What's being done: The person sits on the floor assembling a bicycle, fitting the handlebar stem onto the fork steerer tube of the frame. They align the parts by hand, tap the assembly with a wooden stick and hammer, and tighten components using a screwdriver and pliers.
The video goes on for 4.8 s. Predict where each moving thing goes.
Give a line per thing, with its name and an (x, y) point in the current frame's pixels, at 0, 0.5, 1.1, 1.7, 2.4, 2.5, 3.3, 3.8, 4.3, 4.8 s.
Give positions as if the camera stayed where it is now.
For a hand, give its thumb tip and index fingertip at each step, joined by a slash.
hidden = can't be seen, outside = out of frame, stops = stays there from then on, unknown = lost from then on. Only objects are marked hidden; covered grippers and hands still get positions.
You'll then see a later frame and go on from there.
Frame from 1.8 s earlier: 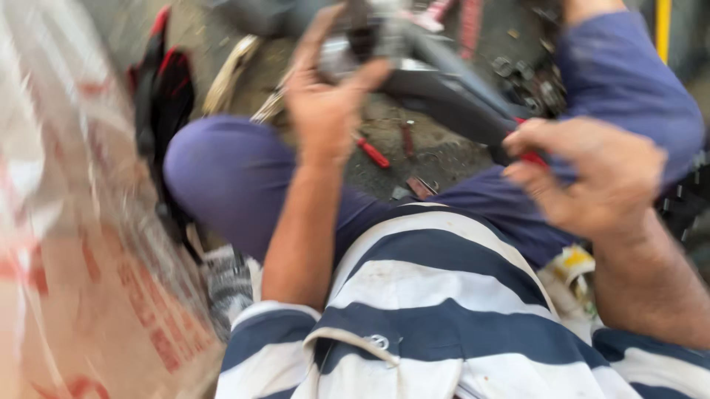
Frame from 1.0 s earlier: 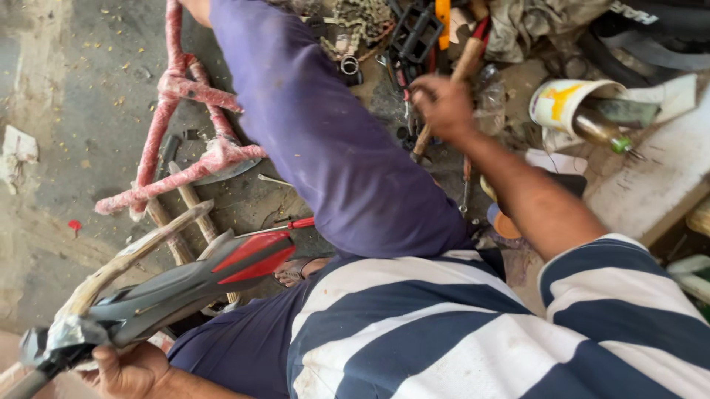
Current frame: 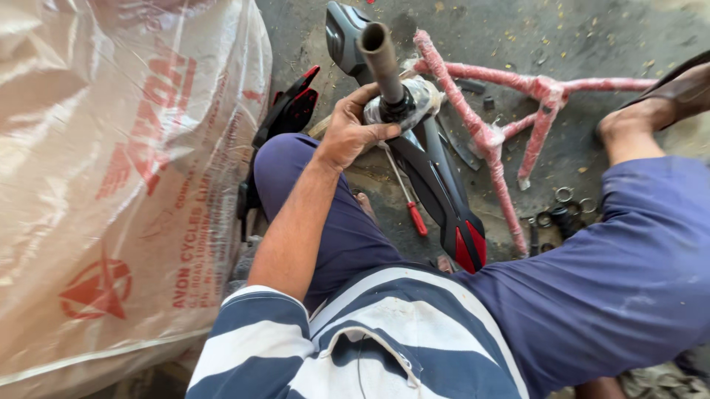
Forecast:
bicycle fork with grey and red mudguard: (405, 109) (401, 119) (378, 121) (383, 126) (367, 126) (398, 130) (365, 99) (376, 108) (367, 103) (371, 100)
red-handled pliers: hidden outside (520, 38) (515, 36) (530, 74) outside (489, 134) (466, 123) (441, 116) (459, 172)
left hand: (404, 129)/(402, 77) (407, 148)/(406, 92) (393, 148)/(361, 60) (399, 155)/(368, 64) (388, 153)/(341, 56) (399, 162)/(381, 76) (369, 125)/(363, 79) (385, 128)/(376, 85) (375, 122)/(367, 80) (374, 119)/(368, 77)
right hand: (563, 283)/(579, 279) (704, 292)/outside (461, 54)/(439, 35) (431, 41)/(426, 32) (468, 59)/(463, 50) (454, 14)/outside (412, 121)/(435, 101) (402, 116)/(428, 106) (377, 96)/(400, 78) (399, 172)/(428, 149)

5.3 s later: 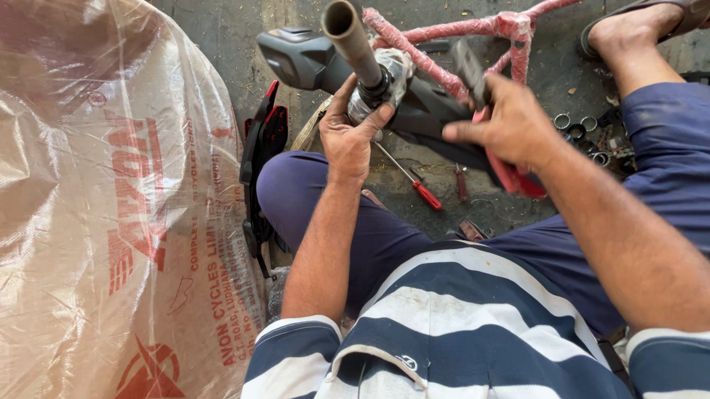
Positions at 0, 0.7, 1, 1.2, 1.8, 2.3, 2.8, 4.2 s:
bicycle fork with grey and red mudguard: (379, 89) (370, 82) (369, 84) (367, 79) (377, 46) (383, 79) (382, 80) (382, 74)
red-handled pliers: (486, 116) (478, 188) (464, 202) (462, 210) (456, 202) stops
left hand: (391, 105)/(362, 65) (376, 101)/(345, 64) (379, 91)/(344, 62) (377, 80)/(342, 52) (392, 65)/(359, 32) (400, 91)/(370, 57) stops
right hand: (448, 135)/(470, 108) (456, 196)/(453, 173) (450, 193)/(452, 183) (449, 186)/(448, 177) (436, 131)/(427, 123) (410, 77)/(404, 68) (407, 80)/(414, 66) (396, 79)/(396, 71)

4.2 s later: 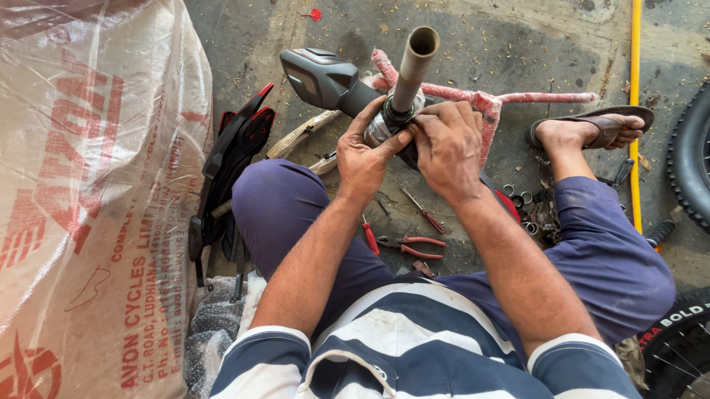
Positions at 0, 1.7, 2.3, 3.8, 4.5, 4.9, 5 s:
bicycle fork with grey and red mudguard: (397, 116) (380, 138) (390, 109) (386, 126) stops
red-handled pliers: (408, 245) (408, 245) (420, 242) (421, 177) (415, 178) stops
left hand: (408, 136)/(389, 98) (391, 146)/(371, 116) (400, 128)/(373, 90) (402, 133)/(380, 95) (403, 134)/(382, 95) (409, 139)/(388, 97) (407, 139)/(386, 98)
right hand: (411, 124)/(414, 118) (413, 157)/(414, 148) (395, 242)/(406, 232) (394, 190)/(397, 176) (387, 180)/(386, 163) (386, 181)/(388, 169) (388, 181)/(390, 168)

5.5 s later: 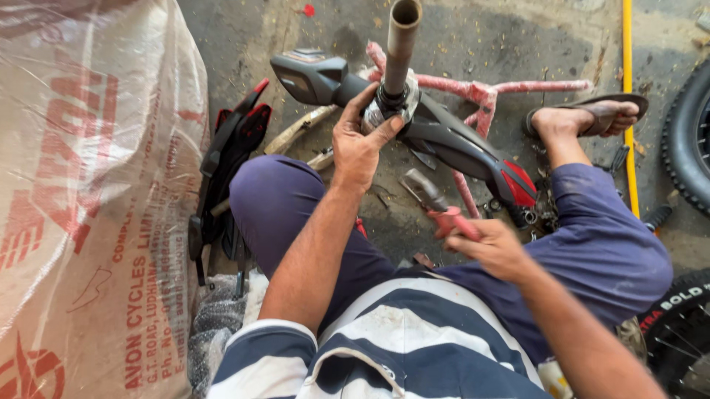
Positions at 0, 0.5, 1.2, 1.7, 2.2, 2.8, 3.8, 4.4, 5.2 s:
red-handled pliers: (442, 208) (459, 130) (460, 137) (457, 132) (451, 202) (413, 229) stops
right hand: (440, 236)/(436, 231) (473, 168)/(471, 126) (475, 173)/(481, 145) (475, 172)/(482, 144) (462, 229)/(454, 200) (417, 159)/(416, 155) (419, 109)/(423, 97) (411, 116)/(422, 106) (410, 114)/(413, 105)

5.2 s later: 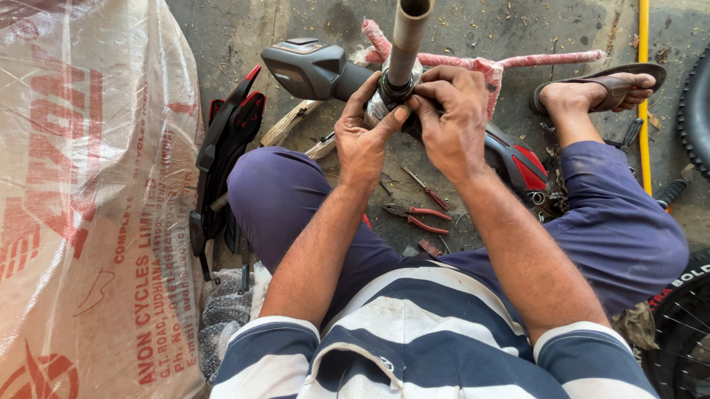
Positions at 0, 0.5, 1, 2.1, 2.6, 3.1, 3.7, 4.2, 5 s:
bicycle fork with grey and red mudguard: (395, 93) (394, 94) (396, 94) (380, 117) (382, 109) (383, 93) (386, 83) (387, 76) (389, 83)
red-handled pliers: (416, 216) (416, 216) (416, 216) (416, 216) (416, 216) (415, 202) (413, 197) (423, 200) (461, 108)
left hand: (402, 113)/(382, 75) (403, 112)/(381, 74) (403, 113)/(382, 74) (386, 122)/(367, 95) (388, 113)/(363, 86) (394, 107)/(366, 79) (401, 99)/(370, 64) (401, 92)/(372, 59) (403, 92)/(374, 56)
right hand: (413, 100)/(416, 90) (412, 101)/(415, 89) (415, 106)/(417, 92) (404, 115)/(403, 113) (394, 214)/(390, 204) (402, 200)/(406, 182) (402, 193)/(403, 187) (406, 225)/(395, 201) (478, 152)/(475, 111)

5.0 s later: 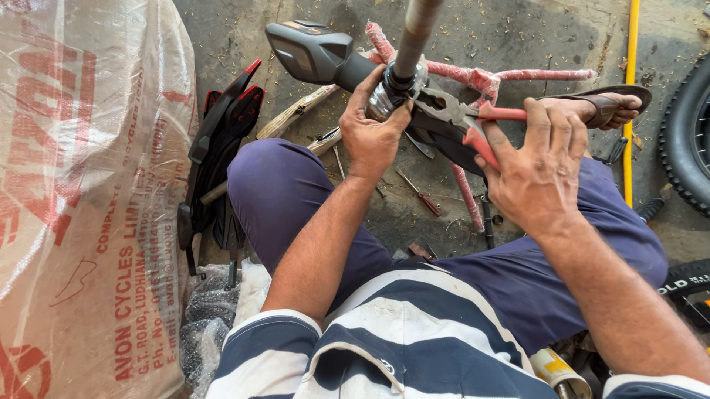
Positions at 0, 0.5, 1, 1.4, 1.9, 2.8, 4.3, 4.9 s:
red-handled pliers: (468, 120) (465, 116) (464, 109) (464, 105) (465, 112) (461, 111) (460, 110) (426, 215)
right hand: (482, 164)/(483, 124) (485, 156)/(488, 126) (480, 153)/(483, 115) (482, 136)/(484, 99) (495, 154)/(491, 133) (495, 143)/(493, 120) (493, 156)/(472, 116) (420, 230)/(418, 206)

